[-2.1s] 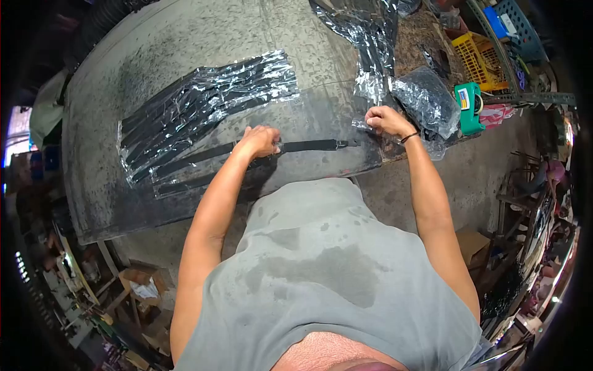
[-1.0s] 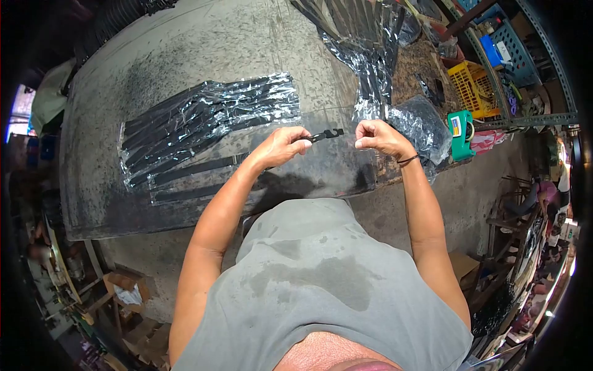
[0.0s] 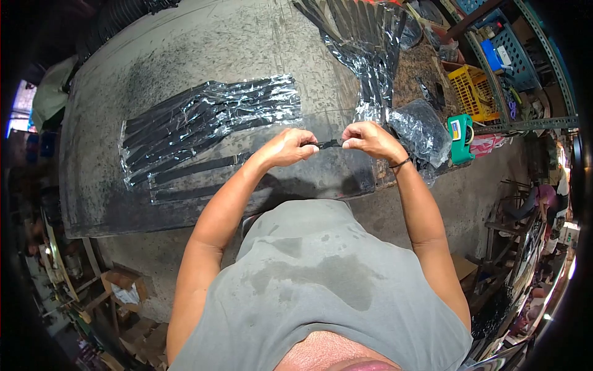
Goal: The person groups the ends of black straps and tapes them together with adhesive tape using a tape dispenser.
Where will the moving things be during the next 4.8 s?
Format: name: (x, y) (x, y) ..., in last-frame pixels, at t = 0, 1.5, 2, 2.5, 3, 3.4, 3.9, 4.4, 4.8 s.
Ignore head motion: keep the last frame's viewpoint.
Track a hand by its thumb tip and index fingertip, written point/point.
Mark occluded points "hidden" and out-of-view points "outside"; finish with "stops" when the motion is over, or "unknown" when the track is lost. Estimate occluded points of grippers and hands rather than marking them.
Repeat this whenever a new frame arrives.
black Y-shaped strap: (257, 161) (267, 164) (274, 166) (277, 166) (280, 172) (291, 168) (295, 167) stops
clear plastic sleeve: (352, 143) (348, 162) (348, 166) (343, 164) (340, 162) (347, 164) (330, 166) (333, 164) (341, 166)
left hand: (316, 149)/(313, 148) (313, 163)/(310, 165) (315, 163)/(312, 165) (315, 163)/(314, 163) (273, 173)/(274, 159) (285, 169)/(287, 164) (291, 167)/(291, 166) (289, 151)/(287, 143) (291, 182)/(292, 170)
right hand: (345, 146)/(348, 141) (324, 168)/(328, 166) (330, 165)/(321, 154) (332, 161)/(327, 152) (338, 160)/(338, 160) (340, 161)/(340, 162) (317, 162)/(320, 164) (313, 161)/(316, 161) (315, 177)/(311, 162)

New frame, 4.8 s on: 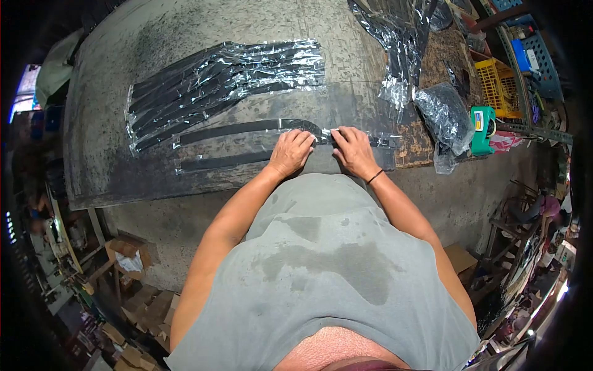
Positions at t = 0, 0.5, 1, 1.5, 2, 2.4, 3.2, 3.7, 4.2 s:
piece of clear tape: hidden hidden hidden hidden (492, 147) (488, 153) (459, 153) (397, 113) (367, 110)
left hand: (310, 152)/(312, 139) (314, 150)/(316, 137) (315, 149)/(328, 136) (335, 171)/(339, 147) (347, 174)/(352, 152) (355, 174)/(357, 152) (422, 155)/(420, 150) (389, 118)/(385, 117) (329, 132)/(320, 116)
right hand: (337, 149)/(334, 132) (335, 151)/(332, 130) (427, 146)/(426, 146) (491, 144)/(489, 145) (492, 150)/(493, 146) (490, 153)/(492, 152) (468, 149)/(473, 123) (415, 116)/(411, 97) (370, 105)/(369, 108)

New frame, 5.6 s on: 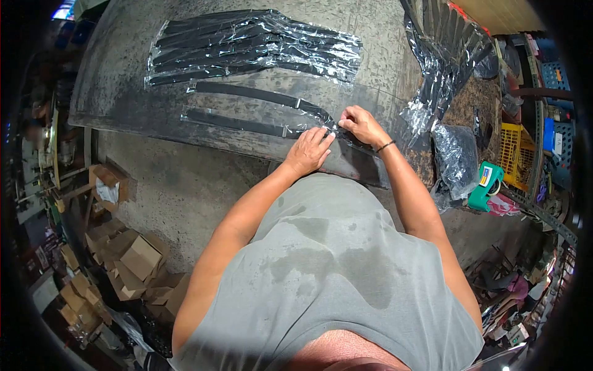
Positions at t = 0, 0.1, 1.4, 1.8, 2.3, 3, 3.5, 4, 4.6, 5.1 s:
clear plastic sleeve: (362, 146) (362, 146) (362, 146) (362, 146) (362, 146) (381, 156) (365, 146) (360, 134) (371, 138) (379, 142)
left hand: (329, 151)/(334, 135) (328, 151)/(333, 135) (327, 151)/(331, 136) (330, 152)/(331, 131) (321, 135)/(323, 122) (225, 119)/(239, 86) (221, 131)/(225, 114) (213, 118)/(224, 103) (256, 119)/(262, 99) (327, 133)/(332, 123)
right hand: (343, 120)/(347, 119) (339, 123)/(344, 122) (333, 129)/(339, 122) (340, 119)/(347, 113) (331, 148)/(335, 121) (348, 141)/(353, 127) (357, 134)/(360, 129) (368, 126)/(366, 123) (358, 146)/(363, 133) (348, 148)/(349, 126)

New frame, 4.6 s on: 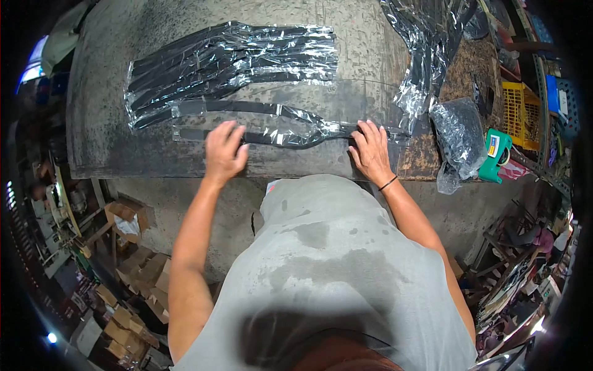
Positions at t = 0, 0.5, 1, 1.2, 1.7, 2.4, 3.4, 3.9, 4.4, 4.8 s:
clear plastic sleeve: (366, 132) (375, 134) (374, 134) (381, 135) (381, 137) (378, 137) (374, 138) stops
left hand: (243, 147)/(242, 127) (318, 142)/(320, 131) (320, 139)/(320, 130) (325, 138)/(323, 131) (330, 135)/(325, 133) (331, 131)/(325, 132) (326, 129)/(317, 125) (328, 131)/(319, 134) stops
right hand: (352, 148)/(355, 135) (343, 151)/(339, 130) (340, 147)/(338, 129) (349, 139)/(349, 126) (349, 138)/(349, 135) stops

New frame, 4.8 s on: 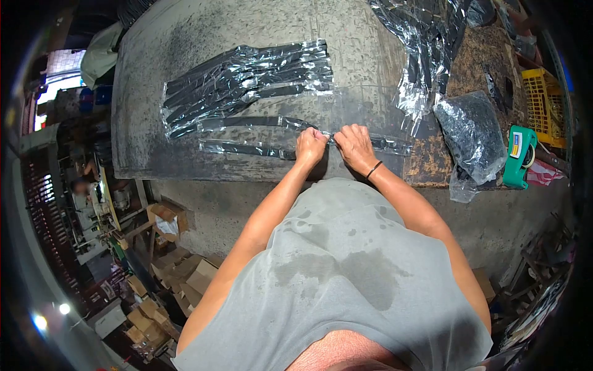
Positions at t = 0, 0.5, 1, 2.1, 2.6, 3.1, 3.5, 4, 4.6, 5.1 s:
piece of clear tape: hidden hidden hidden hidden hidden (529, 173) (524, 185) (518, 188) (399, 154) (318, 145)
left hand: (326, 135)/(318, 140) (325, 136)/(319, 140) (310, 140)/(308, 132) (314, 154)/(320, 142) (315, 154)/(322, 142) (313, 156)/(321, 141) (314, 156)/(323, 141) (315, 157)/(324, 142) (314, 159)/(318, 144) (321, 152)/(324, 145)
right hand: (341, 142)/(340, 140) (341, 142)/(339, 141) (340, 143)/(338, 141) (362, 142)/(361, 133) (534, 192)/(532, 190) (529, 172)/(527, 172) (525, 188)/(526, 186) (519, 191)/(526, 186) (410, 152)/(417, 131) (340, 140)/(330, 126)

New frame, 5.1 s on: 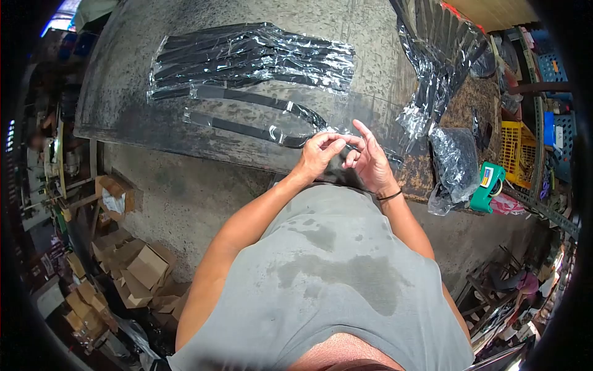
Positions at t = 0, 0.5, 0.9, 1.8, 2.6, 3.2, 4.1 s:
piece of clear tape: (341, 137) (340, 136) (344, 143) (330, 130) (326, 132) (325, 132) hidden
left hand: (342, 144)/(342, 139) (344, 143)/(341, 145) (341, 153)/(340, 152) (326, 158)/(327, 140) (325, 157)/(326, 140) (324, 158)/(325, 140) (325, 156)/(325, 134)
right hand: (373, 136)/(355, 123) (355, 141)/(356, 122) (349, 136)/(346, 139) (331, 128)/(335, 129) (327, 130)/(332, 130) (326, 134)/(331, 127) (373, 114)/(375, 116)

